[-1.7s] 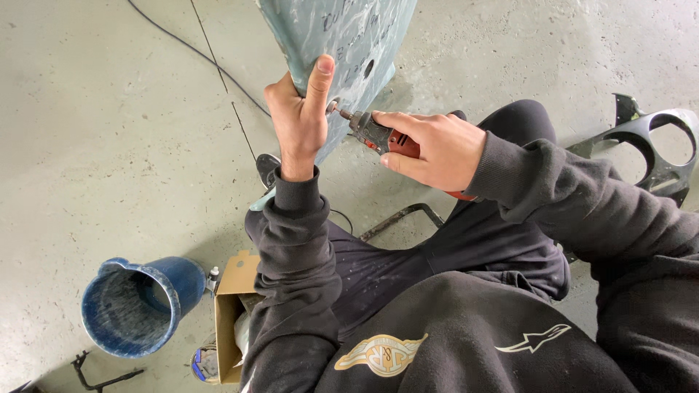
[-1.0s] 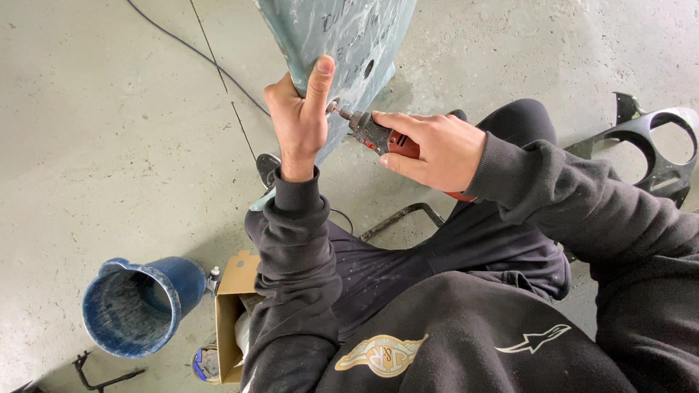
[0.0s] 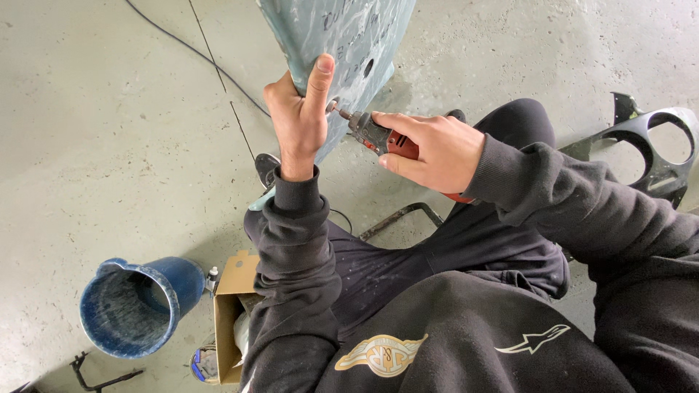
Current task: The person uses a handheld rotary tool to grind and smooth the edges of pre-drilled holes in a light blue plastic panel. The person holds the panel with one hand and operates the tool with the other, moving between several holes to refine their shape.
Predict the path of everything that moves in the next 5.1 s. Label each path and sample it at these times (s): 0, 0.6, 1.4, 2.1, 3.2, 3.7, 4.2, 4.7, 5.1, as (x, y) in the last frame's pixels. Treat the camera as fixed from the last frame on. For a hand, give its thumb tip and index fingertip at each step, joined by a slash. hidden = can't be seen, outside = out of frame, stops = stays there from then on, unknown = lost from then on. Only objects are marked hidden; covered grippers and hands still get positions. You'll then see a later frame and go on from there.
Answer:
red and grey rotary tool: (401, 146) (400, 148) (399, 147) (400, 147) (402, 148) (403, 150) (420, 166) (407, 157) (398, 151)
right hand: (383, 160)/(376, 114) (380, 161)/(374, 114) (381, 161)/(374, 113) (381, 161)/(375, 112) (384, 162)/(377, 115) (384, 162)/(378, 118) (401, 179)/(394, 133) (387, 171)/(382, 125) (381, 164)/(376, 118)

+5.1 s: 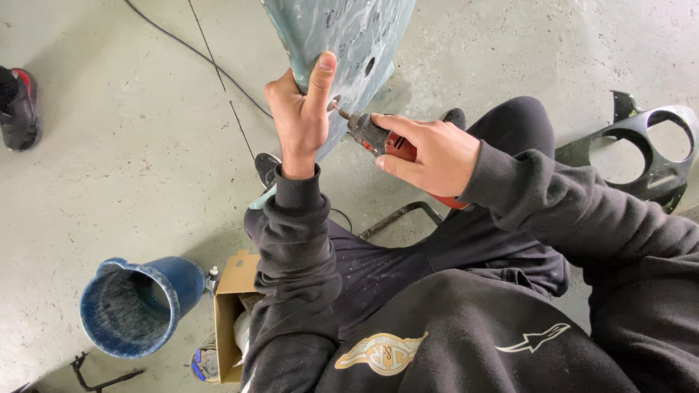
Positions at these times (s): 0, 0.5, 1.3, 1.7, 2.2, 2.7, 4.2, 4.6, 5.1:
red and grey rotary tool: (399, 148) (399, 148) (399, 149) (400, 150) (418, 169) (401, 150) (411, 151) stops
right hand: (381, 161)/(376, 116) (381, 162)/(376, 115) (381, 162)/(376, 116) (382, 164)/(378, 117) (401, 177)/(400, 150) (380, 161)/(377, 115) (377, 153)/(366, 127) stops

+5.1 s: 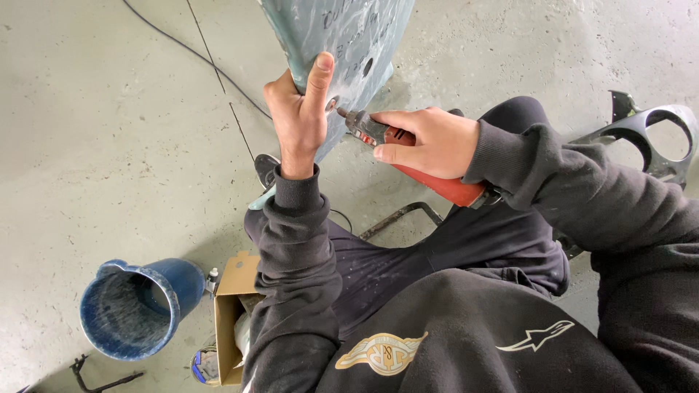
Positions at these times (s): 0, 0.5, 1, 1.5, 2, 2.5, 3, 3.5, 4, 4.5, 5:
red and grey rotary tool: (408, 150) (409, 151) (408, 151) (425, 177) (433, 188) (394, 172) (374, 153) (376, 155) (369, 149) (378, 155) (371, 149)
right hand: (376, 151)/(366, 126) (377, 154)/(368, 122) (378, 153)/(369, 120) (401, 181)/(394, 149) (403, 167)/(421, 179) (370, 189)/(346, 137) (362, 166)/(332, 108) (365, 166)/(336, 110) (359, 162)/(331, 110) (367, 166)/(338, 115) (365, 158)/(335, 110)

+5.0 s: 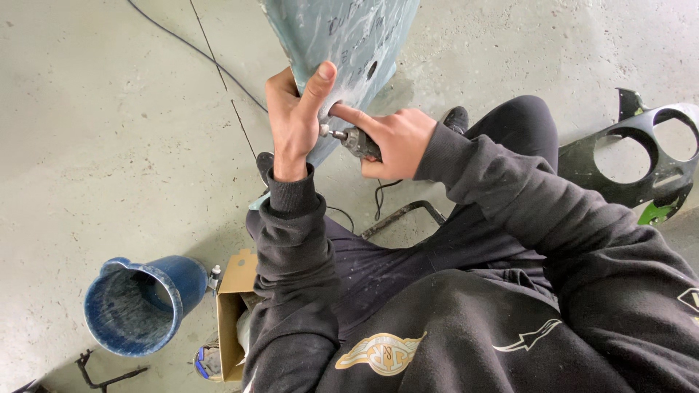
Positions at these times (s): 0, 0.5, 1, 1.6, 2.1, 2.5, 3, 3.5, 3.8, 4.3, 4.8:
red and grey rotary tool: (374, 147) (433, 202) (423, 209) (419, 158) (412, 142) (412, 140) (410, 142) (410, 142) (409, 149) (412, 152) (426, 154)
left hand: (329, 64)/(304, 105) (339, 66)/(305, 103) (330, 65)/(301, 103) (332, 67)/(304, 106) (334, 66)/(303, 104) (337, 64)/(310, 104) (335, 65)/(308, 103) (337, 65)/(308, 102) (337, 65)/(306, 105) (336, 65)/(309, 104) (343, 66)/(312, 103)
right hand: (367, 156)/(337, 107) (405, 193)/(407, 183) (408, 204)/(404, 193) (392, 167)/(395, 146) (387, 154)/(388, 125) (386, 153)/(386, 127) (384, 152)/(384, 129) (384, 154)/(385, 128) (380, 158)/(383, 136) (382, 162)/(388, 138) (375, 140)/(383, 148)

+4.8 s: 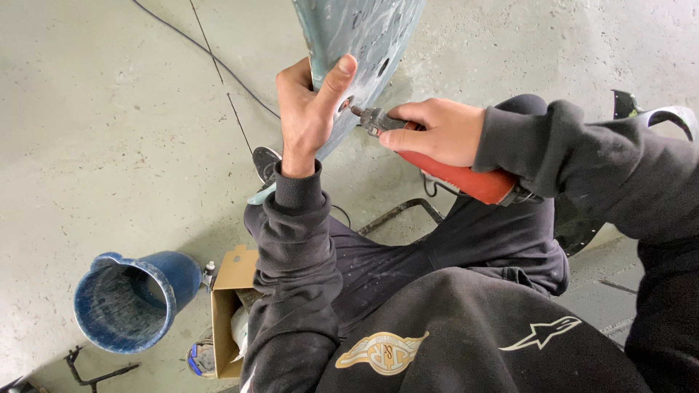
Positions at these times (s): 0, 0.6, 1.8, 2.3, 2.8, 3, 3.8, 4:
light blue plastic panel: (366, 48) (363, 47) (357, 46) (353, 43) (350, 43) (347, 41) (344, 39) (337, 38)
red and grey rotary tool: (430, 152) (425, 152) (436, 161) (460, 206) (405, 184) (382, 154) (359, 143) (366, 168)
left hand: (352, 59)/(318, 97) (345, 57)/(315, 96) (337, 59)/(312, 99) (331, 54)/(303, 96) (325, 55)/(310, 90) (316, 41)/(290, 86) (307, 37)/(284, 81) (298, 37)/(271, 82)
right hand: (380, 136)/(386, 145) (373, 136)/(391, 147) (386, 155)/(407, 162) (421, 201)/(449, 195) (386, 199)/(389, 186) (364, 171)/(342, 131) (344, 158)/(316, 94) (352, 175)/(332, 148)

